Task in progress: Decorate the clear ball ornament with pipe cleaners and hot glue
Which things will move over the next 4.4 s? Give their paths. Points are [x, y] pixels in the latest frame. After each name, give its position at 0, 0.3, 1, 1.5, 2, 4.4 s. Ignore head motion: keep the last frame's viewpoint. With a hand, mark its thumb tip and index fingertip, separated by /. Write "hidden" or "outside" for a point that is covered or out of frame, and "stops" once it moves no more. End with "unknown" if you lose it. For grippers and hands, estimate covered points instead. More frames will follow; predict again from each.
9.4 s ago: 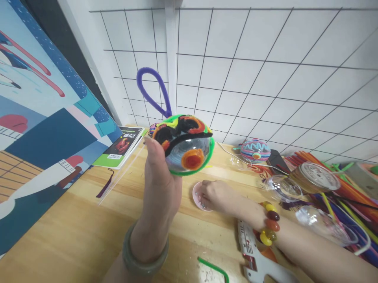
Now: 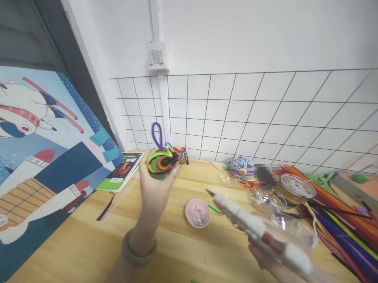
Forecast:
clear ball ornament with colorful pipe cleaners and purple loop: [161, 163] [161, 162] [169, 164] [170, 164] [172, 164] [176, 166]
white hot glue gun with orange trigger: [263, 234] [193, 281] [196, 280] stops
left hand: [179, 166]/[154, 151] [178, 166]/[152, 150] [185, 169]/[161, 151] [187, 170]/[163, 152] [188, 170]/[165, 152] [191, 173]/[169, 153]
right hand: [239, 244]/[229, 247] outside/[193, 275] [205, 209]/[206, 221] unknown

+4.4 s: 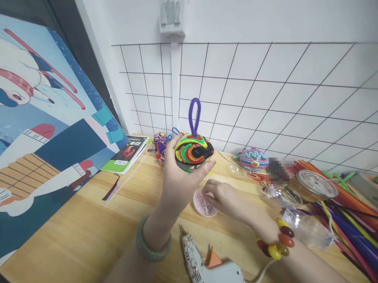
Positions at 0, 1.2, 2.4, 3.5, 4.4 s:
clear ball ornament with colorful pipe cleaners and purple loop: [193, 153] [238, 184] [234, 184] stops
left hand: [212, 161]/[184, 136] [259, 198]/[232, 165] [252, 196]/[228, 165] [249, 195]/[227, 165] [247, 195]/[226, 164]
right hand: [210, 195]/[207, 200] [254, 194]/[254, 191] [254, 192]/[250, 191] [251, 192]/[247, 190] [251, 191]/[246, 188]

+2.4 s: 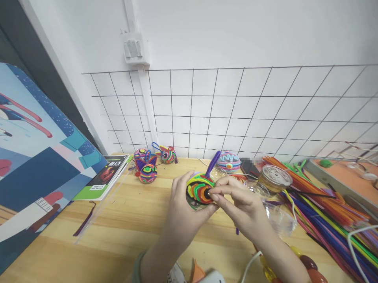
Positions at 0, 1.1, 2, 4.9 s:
clear ball ornament with colorful pipe cleaners and purple loop: [200, 191] [200, 190] [200, 190] [172, 175]
white hot glue gun with orange trigger: [189, 278] [189, 278] [189, 278] [250, 209]
small shiny rhinestone: [209, 193] [209, 193] [208, 192] [161, 177]
left hand: [215, 199]/[195, 174] [214, 199]/[195, 174] [212, 199]/[194, 173] [176, 180]/[165, 159]
right hand: [214, 196]/[208, 196] [212, 196]/[206, 195] [212, 195]/[206, 193] [242, 238]/[244, 254]

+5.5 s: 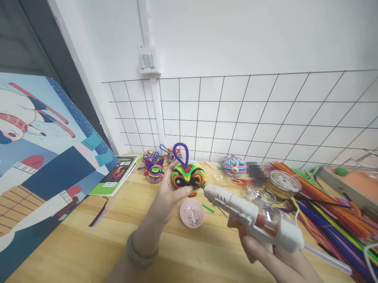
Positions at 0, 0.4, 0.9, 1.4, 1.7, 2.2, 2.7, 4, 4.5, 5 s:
clear ball ornament with colorful pipe cleaners and purple loop: [188, 178] [189, 179] [189, 179] [189, 179] [189, 179] [189, 178] [174, 171] [149, 164] [153, 164] [161, 166]
white hot glue gun with orange trigger: [253, 216] [253, 216] [253, 215] [253, 215] [254, 215] [255, 216] hidden [181, 277] stops
small shiny rhinestone: [178, 182] [178, 182] [179, 182] [179, 182] [179, 182] [179, 181] [166, 172] [140, 166] [144, 166] [153, 167]
left hand: [192, 187]/[180, 162] [192, 188]/[180, 163] [193, 188]/[181, 163] [194, 187]/[181, 162] [194, 187]/[181, 163] [193, 186]/[181, 163] [179, 175]/[167, 158] [154, 163]/[145, 153] [157, 163]/[147, 152] [166, 167]/[156, 155]
right hand: [241, 237]/[228, 224] [240, 233]/[227, 218] [241, 235]/[229, 220] [243, 234]/[234, 225] [242, 232]/[237, 231] [244, 234]/[238, 235] unknown

